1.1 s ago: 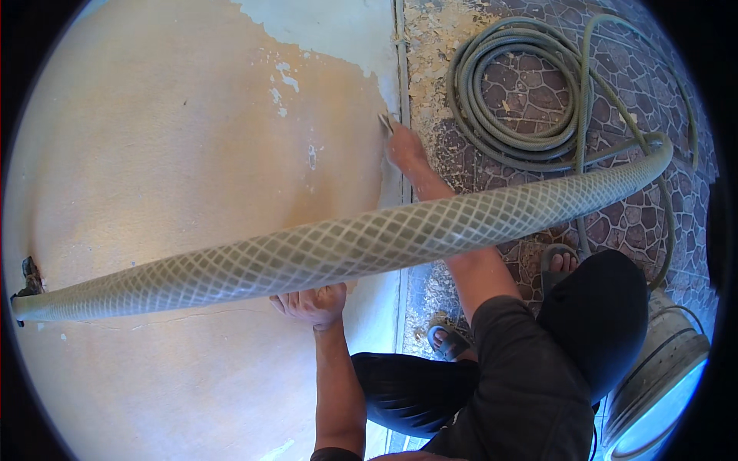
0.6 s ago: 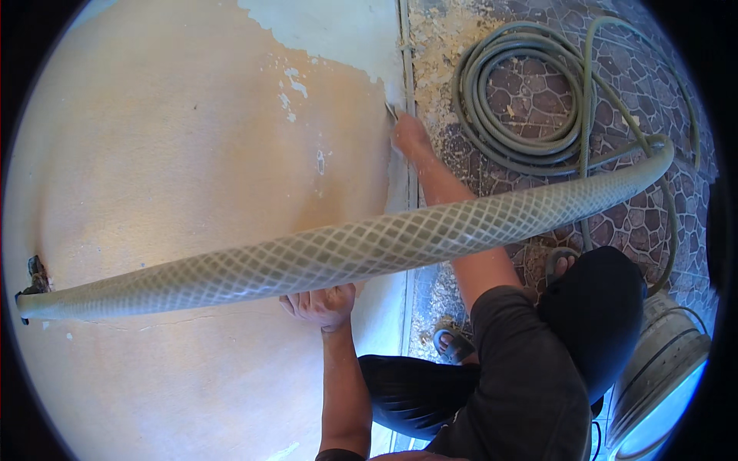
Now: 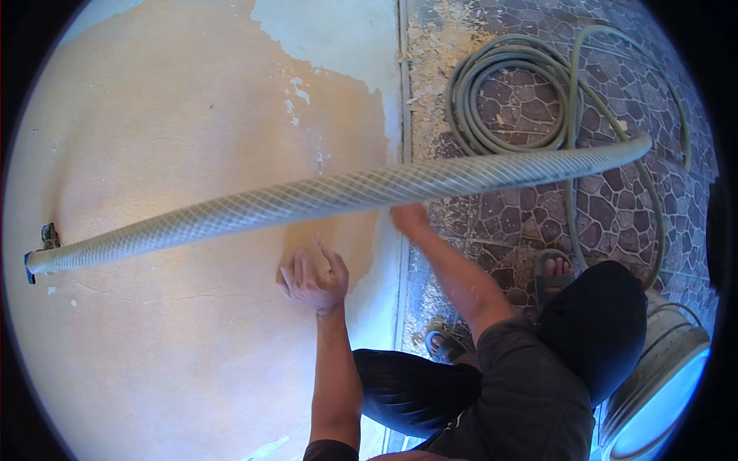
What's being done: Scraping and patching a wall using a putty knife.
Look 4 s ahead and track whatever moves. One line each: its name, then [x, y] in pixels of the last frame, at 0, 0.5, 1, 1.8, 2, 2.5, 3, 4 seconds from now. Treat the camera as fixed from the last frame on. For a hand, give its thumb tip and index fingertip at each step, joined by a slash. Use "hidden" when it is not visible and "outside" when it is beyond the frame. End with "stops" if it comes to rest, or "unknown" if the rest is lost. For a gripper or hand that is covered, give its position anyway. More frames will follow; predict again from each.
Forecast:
small metal putty knife: [396, 150] [403, 175] [403, 152] [406, 177] [406, 175] hidden hidden [399, 235]
left hand: [312, 254]/[303, 247] [268, 306]/[260, 300] [271, 311]/[264, 304] [271, 296]/[264, 291] [274, 294]/[265, 288] [273, 296]/[265, 291] [276, 294]/[269, 290] [276, 291]/[270, 286]
right hand: [384, 205]/[378, 189] [389, 197]/[400, 170] [399, 176]/[395, 153] [405, 194]/[398, 174] [404, 191]/[400, 171] [400, 187]/[398, 169] [405, 189]/[405, 175] [401, 247]/[399, 225]

